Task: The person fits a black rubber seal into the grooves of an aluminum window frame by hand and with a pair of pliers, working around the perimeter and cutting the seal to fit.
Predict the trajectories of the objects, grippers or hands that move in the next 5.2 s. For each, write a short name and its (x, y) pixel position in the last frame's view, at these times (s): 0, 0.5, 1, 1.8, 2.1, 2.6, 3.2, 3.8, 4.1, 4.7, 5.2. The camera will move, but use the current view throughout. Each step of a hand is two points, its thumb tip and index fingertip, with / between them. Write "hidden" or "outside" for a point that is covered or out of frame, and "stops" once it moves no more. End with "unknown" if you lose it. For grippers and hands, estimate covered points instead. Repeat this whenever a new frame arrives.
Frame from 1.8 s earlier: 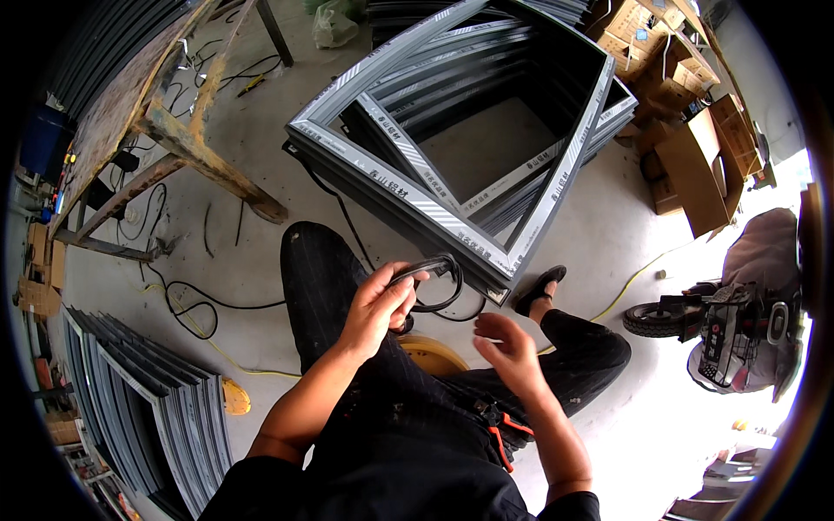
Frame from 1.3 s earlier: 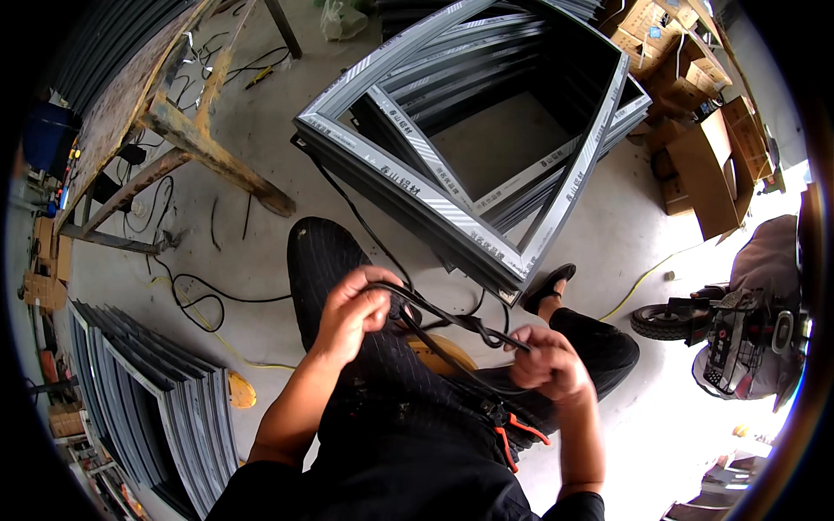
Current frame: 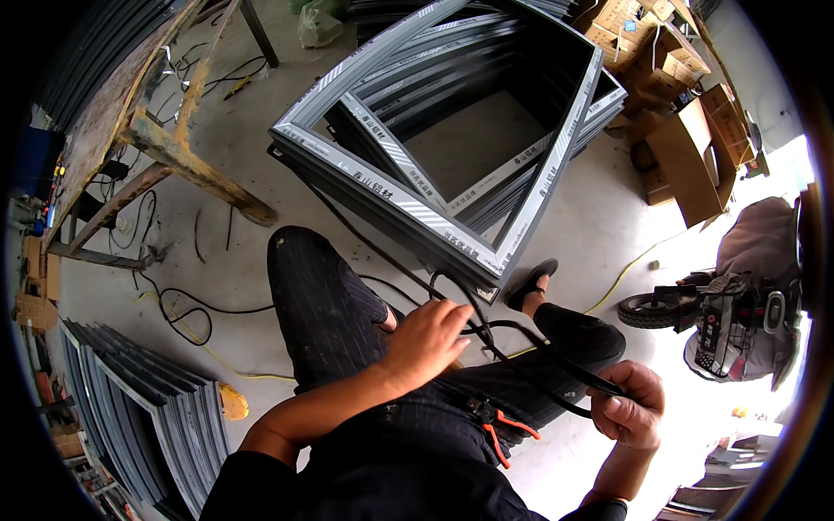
black rubber seal strip: (502, 333) (510, 332) (331, 353) (444, 320) (475, 310) (428, 251) (404, 315) (462, 304) (494, 328) (574, 332) (570, 339)
left hand: (469, 336)/(471, 309) (476, 334)/(472, 323) (64, 355)/(44, 325) (419, 339)/(421, 313) (321, 318)/(317, 305) (98, 331)/(96, 312) (81, 408)/(55, 332) (616, 462)/(643, 473) (676, 492)/(673, 489) (450, 317)/(447, 308) (490, 294)/(520, 311)
right hand: (613, 402)/(598, 391) (598, 364)/(588, 356) (538, 321)/(534, 295) (565, 343)/(555, 323) (649, 331)/(655, 314) (692, 296)/(689, 289) (715, 372)/(709, 364) (686, 399)/(676, 380) (643, 414)/(618, 393) (733, 365)/(708, 326) (748, 365)/(712, 346)

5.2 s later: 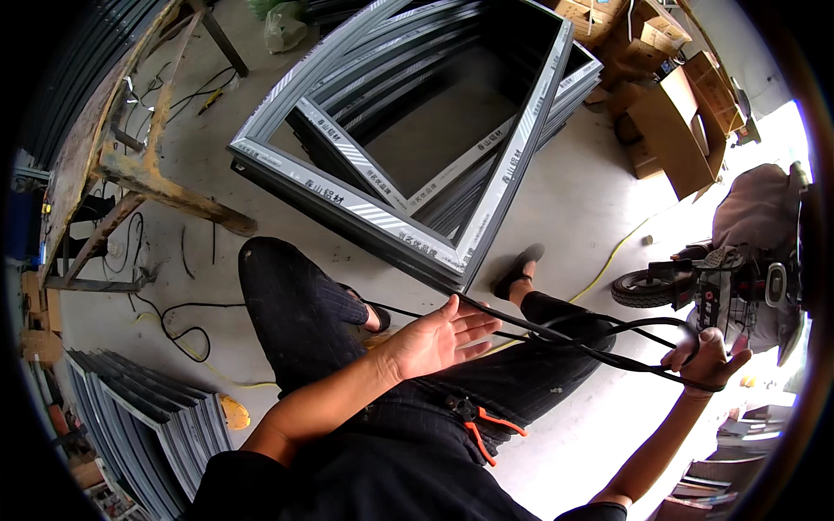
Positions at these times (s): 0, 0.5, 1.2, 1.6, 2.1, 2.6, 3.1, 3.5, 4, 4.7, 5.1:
black rubber seal strip: (547, 333) (554, 310) (481, 301) (462, 311) (461, 289) (460, 284) (460, 286) (461, 285) (462, 285) (463, 296) (463, 297)
left hand: (452, 293)/(488, 308) (460, 291)/(489, 297) (490, 318)/(502, 315) (458, 352)/(459, 344) (254, 176)/(265, 181) (255, 176)/(269, 181) (275, 184)/(289, 191) (287, 193)/(297, 198) (308, 201)/(319, 208) (349, 231)/(358, 240) (379, 250)/(385, 256)
right hand: (748, 355)/(705, 336) (752, 320)/(712, 299) (611, 305)/(611, 298) (466, 324)/(463, 317) (489, 333)/(484, 333) (491, 316)/(492, 315) (491, 320)/(490, 318) (490, 322)/(494, 314) (500, 304)/(502, 295) (487, 321)/(489, 317) (485, 314)/(490, 308)

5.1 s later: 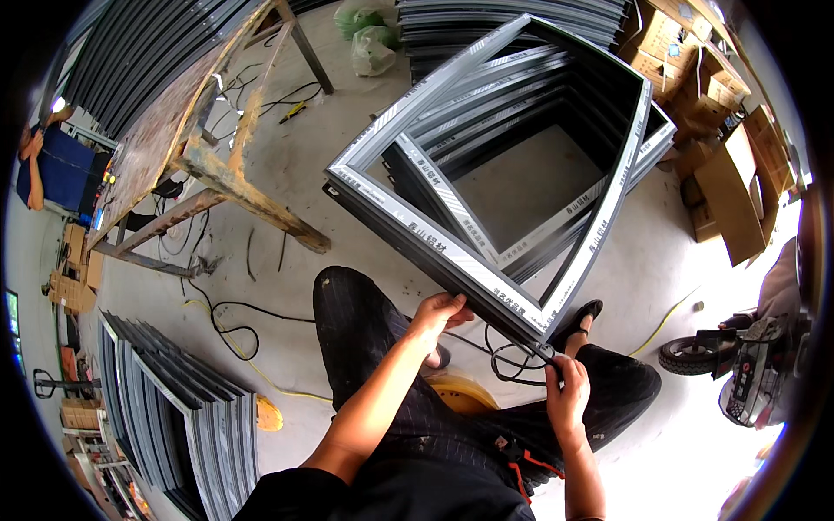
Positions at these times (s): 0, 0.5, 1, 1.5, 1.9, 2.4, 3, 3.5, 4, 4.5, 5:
black rubber seal strip: (521, 345) (514, 348) (514, 350) (498, 351) (476, 346) (476, 346) (450, 331) (455, 335) (462, 338) (473, 332) (478, 335)
grey aluminum window frame: (499, 173) (499, 173) (499, 173) (503, 171) (489, 173) (508, 156) stops
orange-handled pliers: (520, 461) (520, 461) (520, 461) (520, 461) (520, 461) (520, 461) (522, 461) (525, 461) (514, 449) (440, 329) (435, 328)
left hand: (463, 295)/(466, 301) (486, 314)/(487, 321) (351, 217)/(355, 220) (412, 266)/(426, 266) (347, 219)/(363, 219) (355, 194)/(371, 200) (394, 327)/(409, 329) (398, 329)/(408, 336) (395, 325)/(406, 333) (403, 325)/(413, 329) (406, 331)/(413, 331)
right hand: (551, 369)/(556, 364) (548, 368)/(551, 364) (546, 370)/(551, 363) (569, 239)/(583, 234) (488, 234)/(510, 246) (484, 227)/(500, 239) (491, 441)/(497, 427) (515, 415)/(521, 405) (483, 417)/(477, 412) (446, 348)/(441, 322) (442, 340)/(433, 321)

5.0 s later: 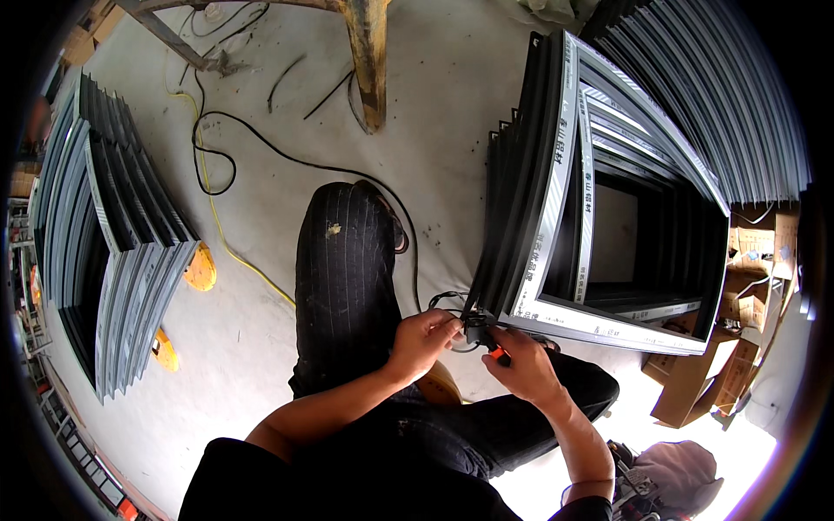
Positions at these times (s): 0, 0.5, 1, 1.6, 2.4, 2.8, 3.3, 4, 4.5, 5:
black rubber seal strip: (459, 317) (459, 318) (459, 315) (464, 309) (437, 296) (425, 289) (428, 290) (432, 294) (436, 296) (453, 288)
orange-handled pliers: (487, 340) (485, 339) (483, 339) (499, 350) (474, 469) stops
left hand: (458, 324)/(461, 326) (457, 328)/(458, 326) (455, 325)/(454, 325) (458, 320)/(457, 320) (450, 312)/(455, 316) (452, 310)/(450, 314) (479, 233)/(471, 235) (478, 260)/(471, 270) (469, 288)/(464, 290) (457, 300)/(459, 302)
right hand: (490, 359)/(492, 334) (489, 357)/(492, 330) (486, 354)/(487, 333) (505, 369)/(511, 357) (486, 432)/(492, 419) (437, 365)/(451, 332) (450, 359)/(442, 349) (455, 362)/(447, 353) (458, 365)/(456, 357) (508, 343)/(510, 332)

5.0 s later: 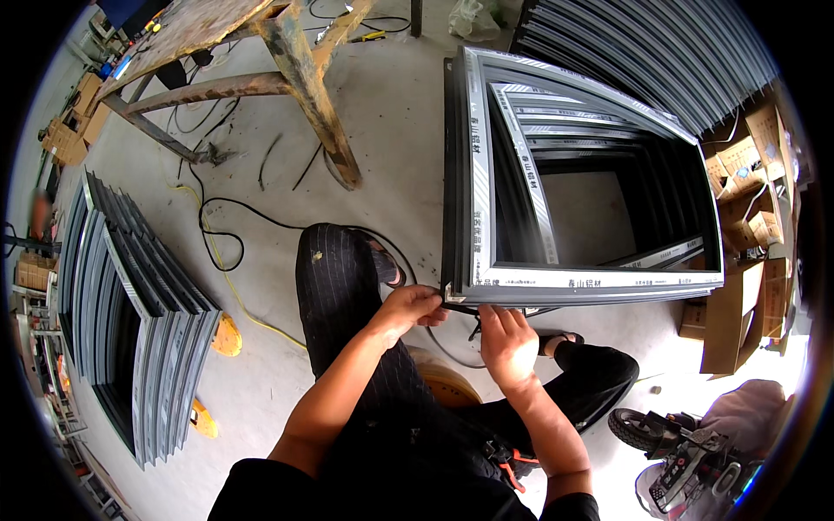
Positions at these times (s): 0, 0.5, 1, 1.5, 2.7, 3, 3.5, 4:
left hand: (439, 298)/(444, 301) (446, 309)/(445, 302) (443, 279)/(434, 282) (446, 279)/(436, 284) (449, 300)/(448, 306) (449, 298)/(449, 308) (451, 300)/(449, 309) (458, 300)/(457, 303)

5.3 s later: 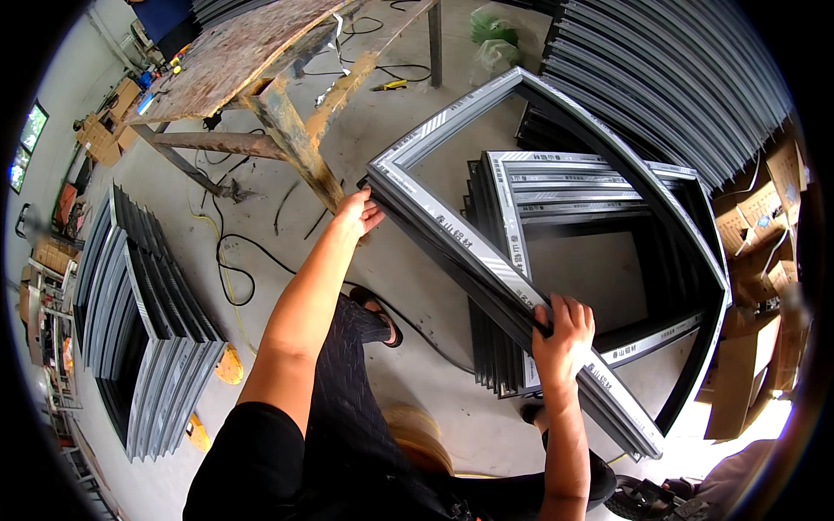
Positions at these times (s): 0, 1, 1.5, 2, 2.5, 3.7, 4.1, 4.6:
black rubber seal strip: (521, 315) (546, 368) (544, 365) (553, 368) (555, 370) (569, 374) (579, 380) (582, 383)
grey aluminum window frame: (560, 241) (567, 239) (567, 243) (571, 251) (567, 247) (590, 267) (600, 274) (601, 277)
left hand: (367, 188)/(373, 192) (383, 199)/(387, 208) (407, 220)/(406, 227) (435, 247)/(433, 256) (475, 290)/(473, 301) (481, 291)/(477, 299) (501, 311)/(493, 317) (478, 288)/(472, 292)
right hand: (544, 316)/(556, 305) (652, 410)/(655, 407) (651, 409)/(653, 409) (648, 410)/(650, 406) (652, 406)/(653, 405) (636, 418)/(642, 413) (624, 427)/(634, 420) (636, 414)/(652, 404)

